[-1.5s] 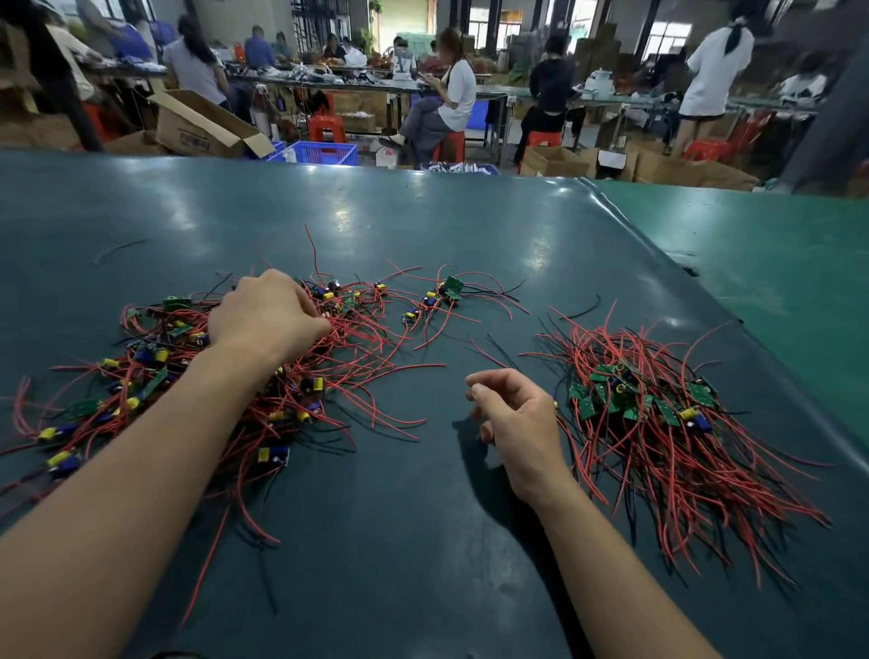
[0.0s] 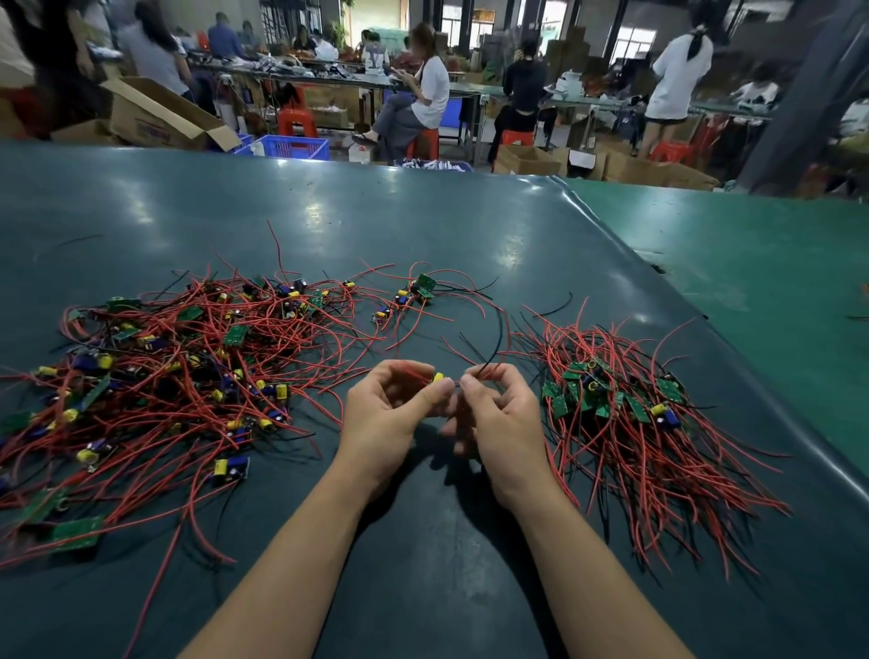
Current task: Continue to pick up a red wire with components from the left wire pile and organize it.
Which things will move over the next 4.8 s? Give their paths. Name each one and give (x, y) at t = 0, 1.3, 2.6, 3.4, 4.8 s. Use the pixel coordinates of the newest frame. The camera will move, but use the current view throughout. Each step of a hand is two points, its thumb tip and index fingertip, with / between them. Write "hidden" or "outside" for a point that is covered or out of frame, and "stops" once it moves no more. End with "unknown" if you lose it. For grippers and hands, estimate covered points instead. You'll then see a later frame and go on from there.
red wire with small circuit board: (440, 379) (426, 369) (446, 381) (445, 378) (376, 269)
left hand: (449, 387)/(432, 373) (436, 376)/(433, 363) (453, 389)/(452, 381) (451, 391)/(450, 378) (361, 245)/(359, 248)
right hand: (462, 378)/(466, 380) (470, 364)/(461, 368) (538, 345)/(528, 379) (459, 375)/(451, 386) (479, 359)/(466, 367)

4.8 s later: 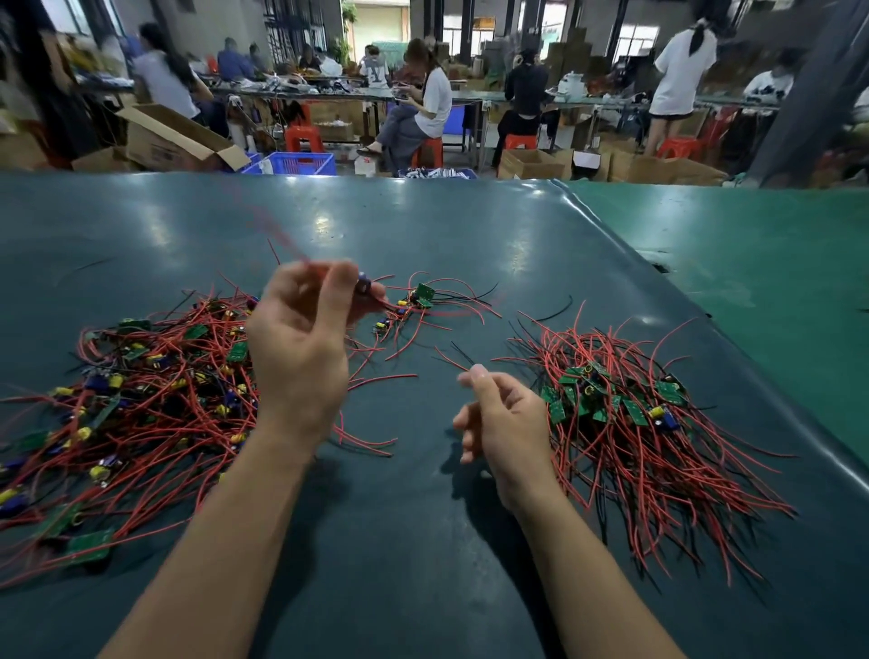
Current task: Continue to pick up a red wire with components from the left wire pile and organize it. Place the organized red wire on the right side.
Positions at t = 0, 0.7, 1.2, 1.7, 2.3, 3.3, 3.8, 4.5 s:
red wire with small circuit board: (361, 285) (435, 398) (429, 395) (406, 375) (539, 356) hidden hidden hidden
red wire with small circuit board: hidden hidden hidden hidden hidden hidden (299, 366) (435, 382)
left hand: (345, 264)/(344, 266) (450, 405)/(439, 381) (439, 400)/(430, 378) (417, 376)/(407, 349) (341, 352)/(342, 352) (262, 385)/(257, 384) (307, 362)/(299, 352) (432, 391)/(429, 366)
right hand: (472, 367)/(461, 376) (460, 378)/(451, 384) (513, 362)/(491, 369) (509, 349)/(492, 369) (556, 344)/(534, 376) (496, 385)/(497, 379) (496, 379)/(488, 385) (461, 372)/(454, 377)

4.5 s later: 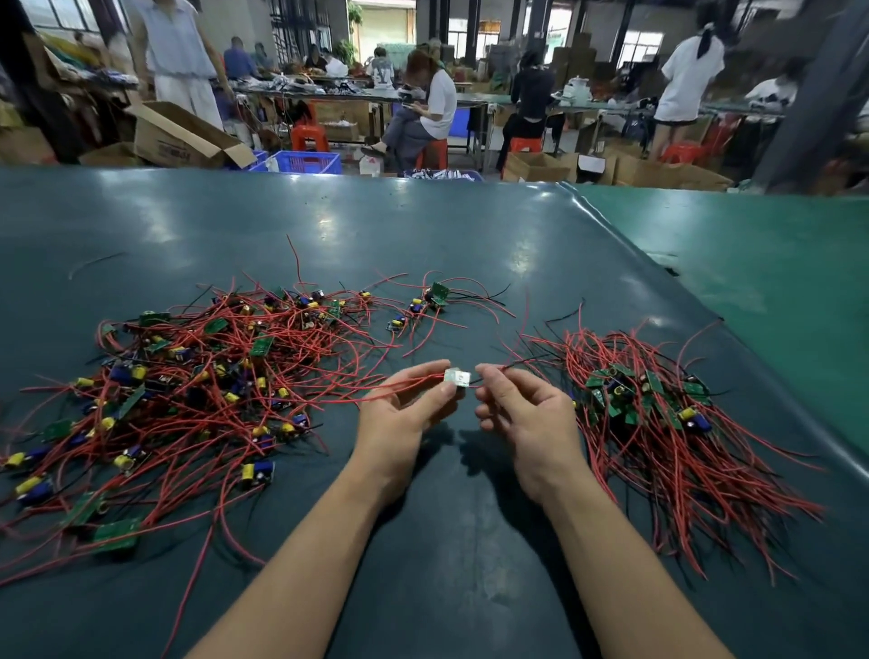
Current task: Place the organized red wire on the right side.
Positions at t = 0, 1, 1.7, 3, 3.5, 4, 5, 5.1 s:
red wire with small circuit board: (458, 378) (463, 395) (405, 313) (465, 384) (441, 370) (514, 355) hidden hidden
left hand: (454, 387)/(451, 362) (469, 382)/(463, 399) (426, 300)/(394, 316) (455, 394)/(459, 388) (438, 383)/(440, 377) (380, 362)/(388, 347) (278, 353)/(269, 354) (269, 338)/(254, 337)
right hand: (483, 369)/(476, 373) (582, 350)/(561, 360) (482, 368)/(469, 373) (472, 375)/(467, 391) (600, 344)/(568, 350) (516, 352)/(500, 383) (480, 385)/(468, 403) (480, 385)/(469, 402)

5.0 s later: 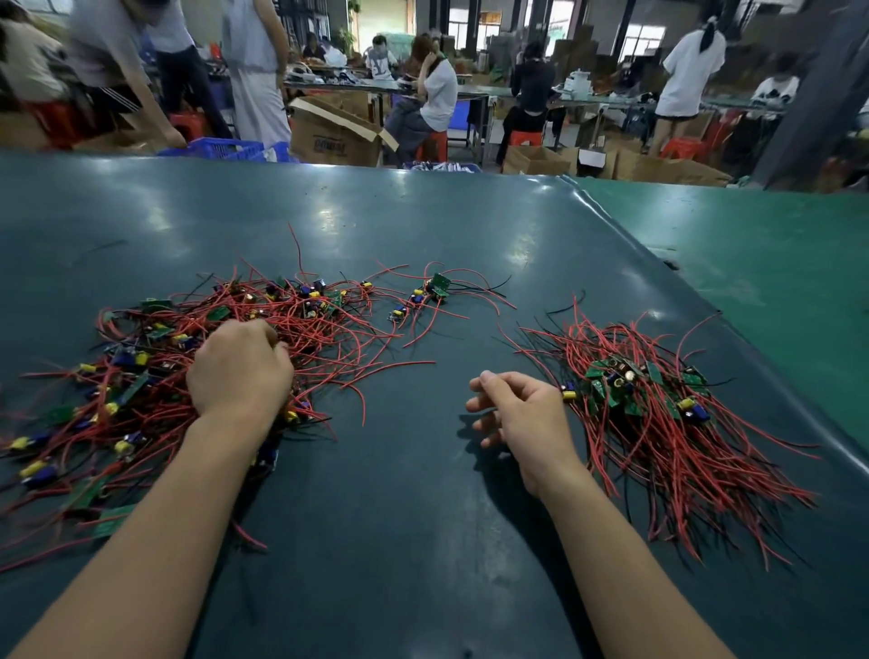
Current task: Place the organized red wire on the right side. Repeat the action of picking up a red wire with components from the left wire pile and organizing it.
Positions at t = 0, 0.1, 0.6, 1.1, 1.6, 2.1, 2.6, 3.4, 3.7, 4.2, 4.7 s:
red wire with green circuit board: hidden hidden hidden (434, 328) (459, 372) (456, 370) (463, 373) (430, 360) (459, 372) (440, 362) (442, 360)
left hand: (280, 342)/(271, 343) (272, 327)/(257, 326) (279, 312)/(237, 330) (439, 334)/(434, 320) (465, 384)/(454, 363) (464, 380)/(450, 365) (474, 390)/(458, 375) (437, 373)/(417, 361) (467, 391)/(452, 377) (441, 374)/(425, 362) (433, 330)/(448, 340)
right hand: (481, 374)/(470, 392) (481, 375)/(470, 391) (477, 376)/(466, 392) (476, 357)/(453, 362) (471, 368)/(467, 365) (478, 364)/(487, 366) (491, 357)/(478, 367) (552, 347)/(539, 358) (471, 366)/(458, 378) (581, 348)/(563, 351) (477, 366)/(461, 374)

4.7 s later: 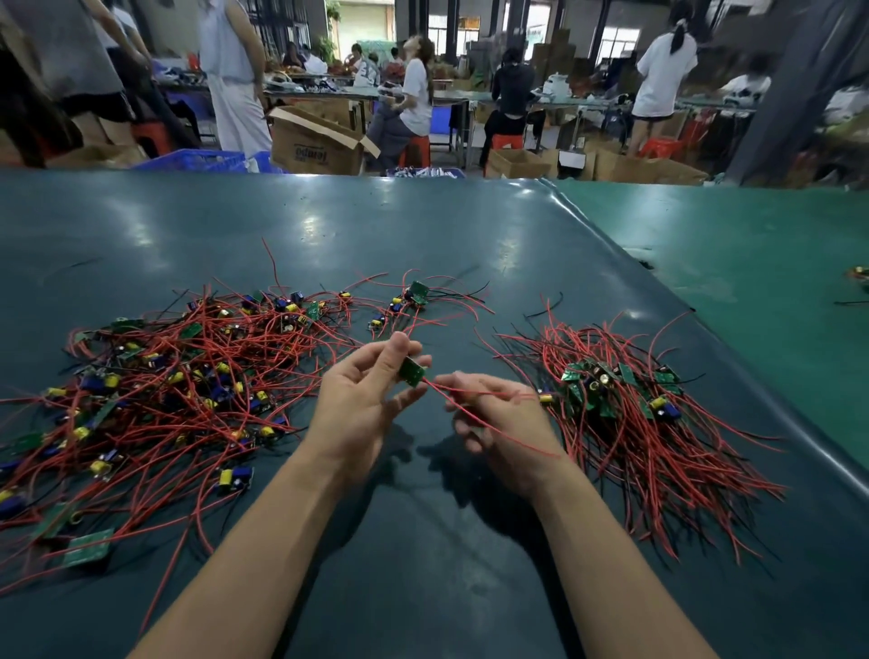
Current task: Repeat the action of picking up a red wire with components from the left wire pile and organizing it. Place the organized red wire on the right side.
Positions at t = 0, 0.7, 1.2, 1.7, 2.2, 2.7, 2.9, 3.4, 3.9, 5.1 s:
red wire with green circuit board: (410, 371) (430, 384) (435, 429) (426, 429) (413, 421) (428, 436) (404, 401) (445, 376) (568, 330) hidden
left hand: (403, 341)/(419, 350) (452, 389)/(433, 403) (458, 409)/(475, 432) (443, 402)/(463, 428) (438, 398)/(455, 411) (455, 419)/(463, 441) (410, 374)/(443, 375) (393, 391)/(418, 393) (307, 348)/(314, 364) (232, 239)/(220, 211)
right hand: (450, 374)/(434, 383) (462, 361)/(440, 357) (527, 348)/(514, 359) (472, 363)/(463, 376) (539, 338)/(525, 343) (495, 363)/(494, 378) (527, 340)/(512, 354) (453, 376)/(454, 399) (580, 332)/(565, 355) (476, 371)/(463, 383)

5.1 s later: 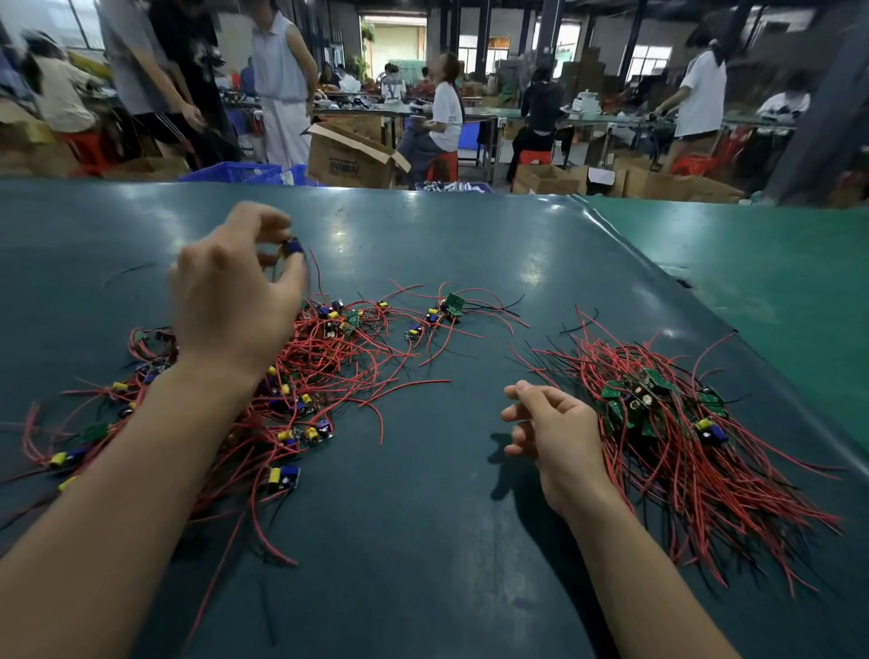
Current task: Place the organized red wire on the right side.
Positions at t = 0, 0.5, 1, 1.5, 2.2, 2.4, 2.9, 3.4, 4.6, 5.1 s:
red wire with small circuit board: (291, 247) (456, 379) (474, 402) (470, 408) (479, 404) (477, 404) (474, 401) (447, 384) (398, 365) (466, 396)
left hand: (297, 250)/(288, 223) (445, 387)/(451, 369) (459, 397)/(466, 395) (466, 419)/(466, 401) (482, 420)/(466, 401) (482, 419)/(471, 403) (474, 418)/(471, 402) (447, 397)/(438, 384) (390, 361)/(393, 373) (457, 385)/(470, 394)
right hand: (517, 383)/(503, 395) (466, 401)/(469, 367) (476, 399)/(475, 392) (475, 402)/(481, 409) (482, 395)/(478, 404) (513, 377)/(502, 387) (565, 368)/(551, 378) (535, 364)/(520, 378) (529, 378)/(522, 385) (477, 386)/(455, 405)

